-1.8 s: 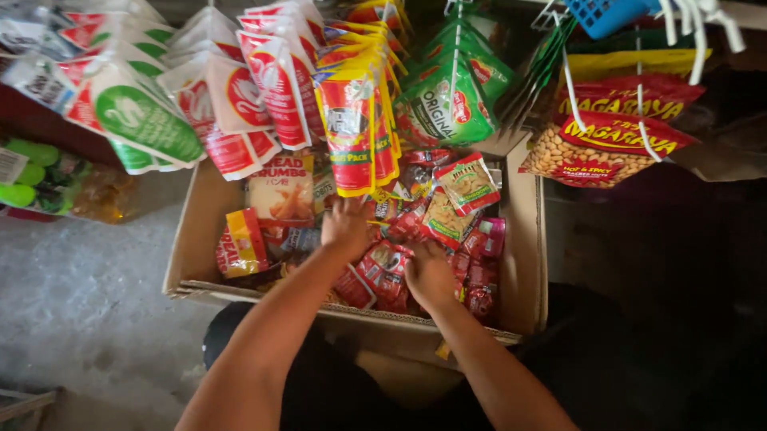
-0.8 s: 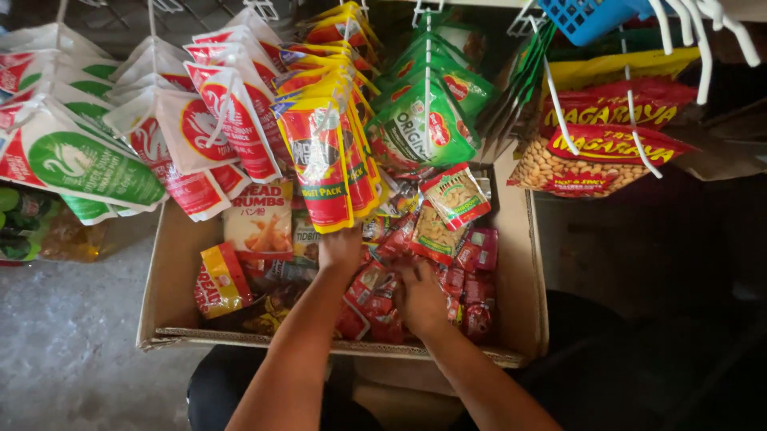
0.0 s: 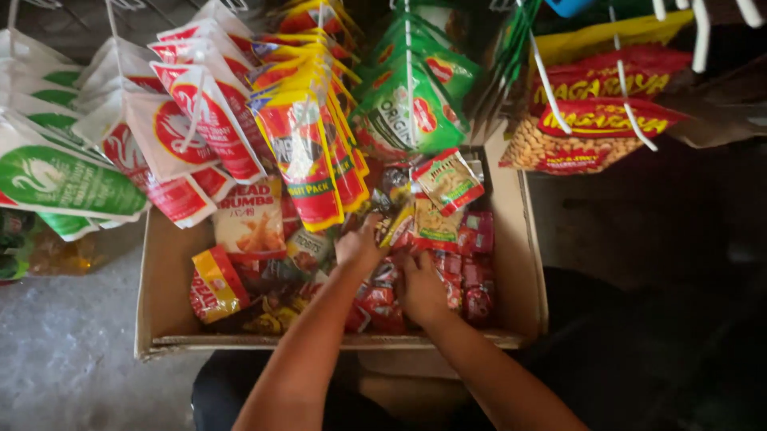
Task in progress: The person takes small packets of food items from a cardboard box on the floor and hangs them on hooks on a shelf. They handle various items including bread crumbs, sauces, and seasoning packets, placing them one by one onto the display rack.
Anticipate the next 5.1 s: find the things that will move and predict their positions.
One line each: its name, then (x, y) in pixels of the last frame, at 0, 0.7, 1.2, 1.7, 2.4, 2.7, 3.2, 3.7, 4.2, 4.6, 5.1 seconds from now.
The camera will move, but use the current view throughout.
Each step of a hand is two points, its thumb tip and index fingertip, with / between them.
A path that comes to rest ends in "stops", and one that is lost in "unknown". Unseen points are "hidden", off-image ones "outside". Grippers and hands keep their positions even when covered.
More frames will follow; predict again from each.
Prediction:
yellow and silver Patis pouch: (397, 226) (404, 245) (409, 259) stops
left hand: (390, 244)/(379, 215) (397, 336)/(369, 283) (418, 376)/(360, 273) unknown
right hand: (398, 278)/(397, 256) (448, 273)/(416, 264) (435, 264)/(429, 259) unknown

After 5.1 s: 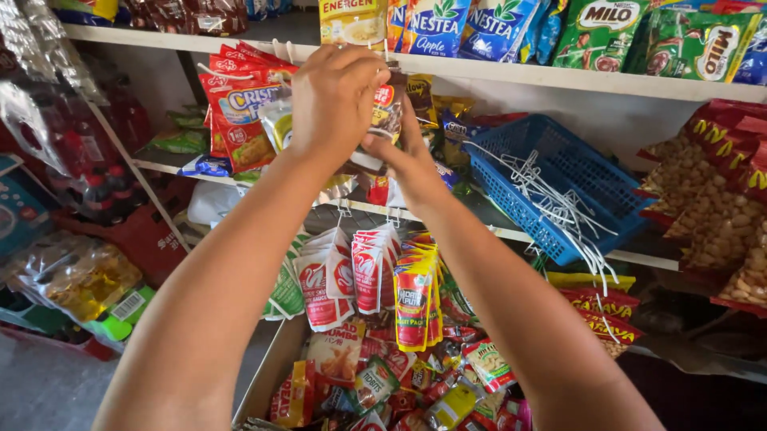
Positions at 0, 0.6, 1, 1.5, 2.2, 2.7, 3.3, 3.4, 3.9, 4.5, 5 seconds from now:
brown Great Taste coffee packet: (380, 116) (350, 125) (362, 130) hidden hidden hidden hidden hidden (345, 132) stops
yellow and silver Patis pouch: (453, 406) (453, 406) (453, 406) (453, 406) (453, 406) (465, 388) (482, 409) (490, 403) (297, 154) stops
left hand: (382, 76)/(380, 70) (344, 80)/(343, 77) (351, 101)/(334, 71) (412, 283)/(408, 259) (451, 423)/(452, 413) (460, 426)/(450, 391) (463, 429)/(465, 424) outside/(469, 416) (495, 376)/(500, 376) (480, 350)/(476, 341) (365, 284)/(362, 278)
right hand: (367, 141)/(391, 87) (346, 143)/(377, 98) (364, 152)/(392, 120) (445, 272)/(452, 241) outside outside (499, 414)/(493, 411) (511, 401)/(505, 398) (554, 368)/(544, 364) (529, 354)/(522, 345) (387, 284)/(388, 275)

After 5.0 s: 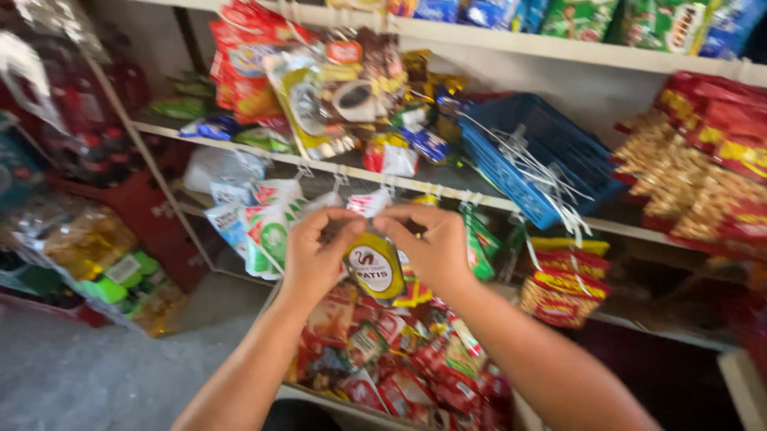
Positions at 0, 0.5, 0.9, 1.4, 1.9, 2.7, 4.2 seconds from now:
yellow and silver Patis pouch: (300, 105) (281, 114) (283, 96) (285, 96) (266, 98) (300, 81) hidden
left hand: (361, 226)/(358, 222) (253, 40)/(249, 40) (257, 24)/(255, 27) (262, 31)/(264, 30) (274, 22)/(265, 23) (300, 91)/(289, 60) (383, 356)/(374, 343)
right hand: (381, 223)/(382, 218) (279, 36)/(282, 30) (287, 22)/(291, 21) (294, 27)/(287, 21) (277, 93)/(273, 62) (315, 190)/(318, 179) (419, 421)/(416, 386)

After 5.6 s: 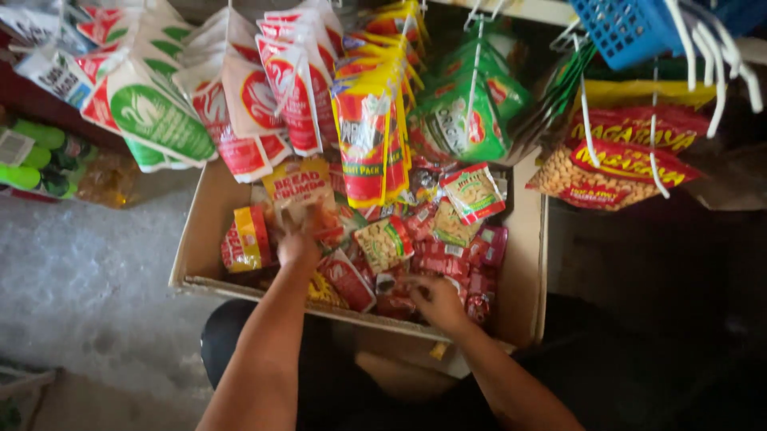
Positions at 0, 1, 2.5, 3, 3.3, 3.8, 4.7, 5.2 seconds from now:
red and yellow bread crumbs packet: (302, 198) (444, 269) (560, 174) (539, 193) (558, 184) (552, 193) (541, 206) (526, 191)
left hand: (309, 246)/(310, 205) (407, 315)/(398, 300) outside outside outside outside outside outside
right hand: (411, 290)/(401, 280) (464, 290)/(458, 271) (696, 133)/(660, 136) (665, 151)/(632, 150) (663, 151)/(632, 146) (681, 151)/(647, 149) (677, 167)/(643, 175) (700, 156)/(659, 149)

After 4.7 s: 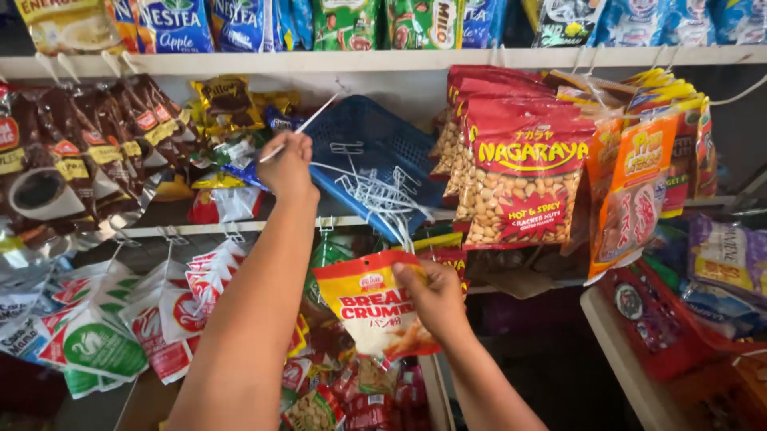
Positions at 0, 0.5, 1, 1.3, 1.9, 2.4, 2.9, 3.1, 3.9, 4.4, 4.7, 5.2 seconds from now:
red and yellow bread crumbs packet: (378, 308) (324, 314) (264, 301) (260, 305) (231, 286) (248, 198) (298, 174) (309, 151) (290, 190) hidden hidden hidden
white wire display hook: (304, 125) (311, 178) (287, 60) (307, 61) (294, 70) stops
left hand: (297, 129)/(295, 125) (289, 189)/(285, 183) (285, 69)/(276, 69) (320, 77)/(302, 85) (266, 134)/(263, 121) (241, 90)/(243, 90) (297, 106)/(271, 88) (320, 139)/(306, 130) (304, 195)/(285, 177) (291, 365)/(292, 358) (256, 408)/(252, 399) (213, 414)/(211, 405)
right hand: (400, 266)/(394, 273) (367, 259)/(365, 260) (334, 208)/(334, 213) (341, 194)/(338, 202) (349, 161)/(346, 179) (329, 109)/(319, 113) (362, 106)/(356, 115) (367, 91)/(361, 101) (367, 172)/(387, 142) (303, 358)/(297, 351) (281, 404)/(281, 397) (288, 430)/(285, 423)

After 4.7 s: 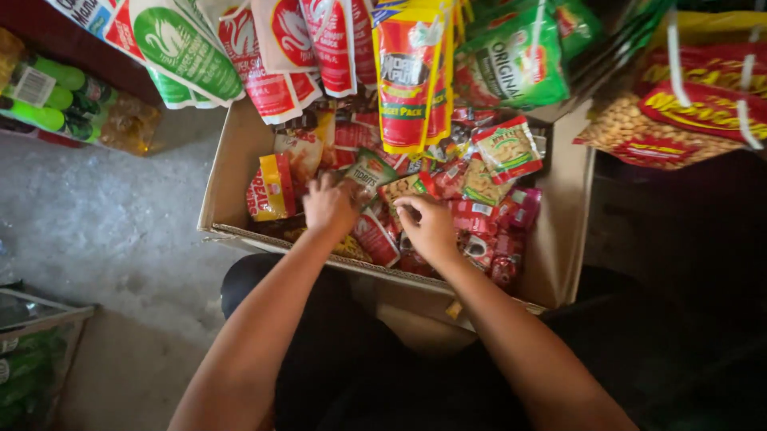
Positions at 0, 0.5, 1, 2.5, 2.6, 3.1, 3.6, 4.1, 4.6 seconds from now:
red and yellow bread crumbs packet: (272, 188) (281, 188) (396, 211) hidden hidden hidden hidden hidden hidden
left hand: (362, 199)/(357, 187) (310, 185)/(307, 175) (393, 201)/(382, 179) unknown
right hand: (398, 209)/(399, 201) (387, 226)/(385, 219) (387, 233)/(398, 198) unknown

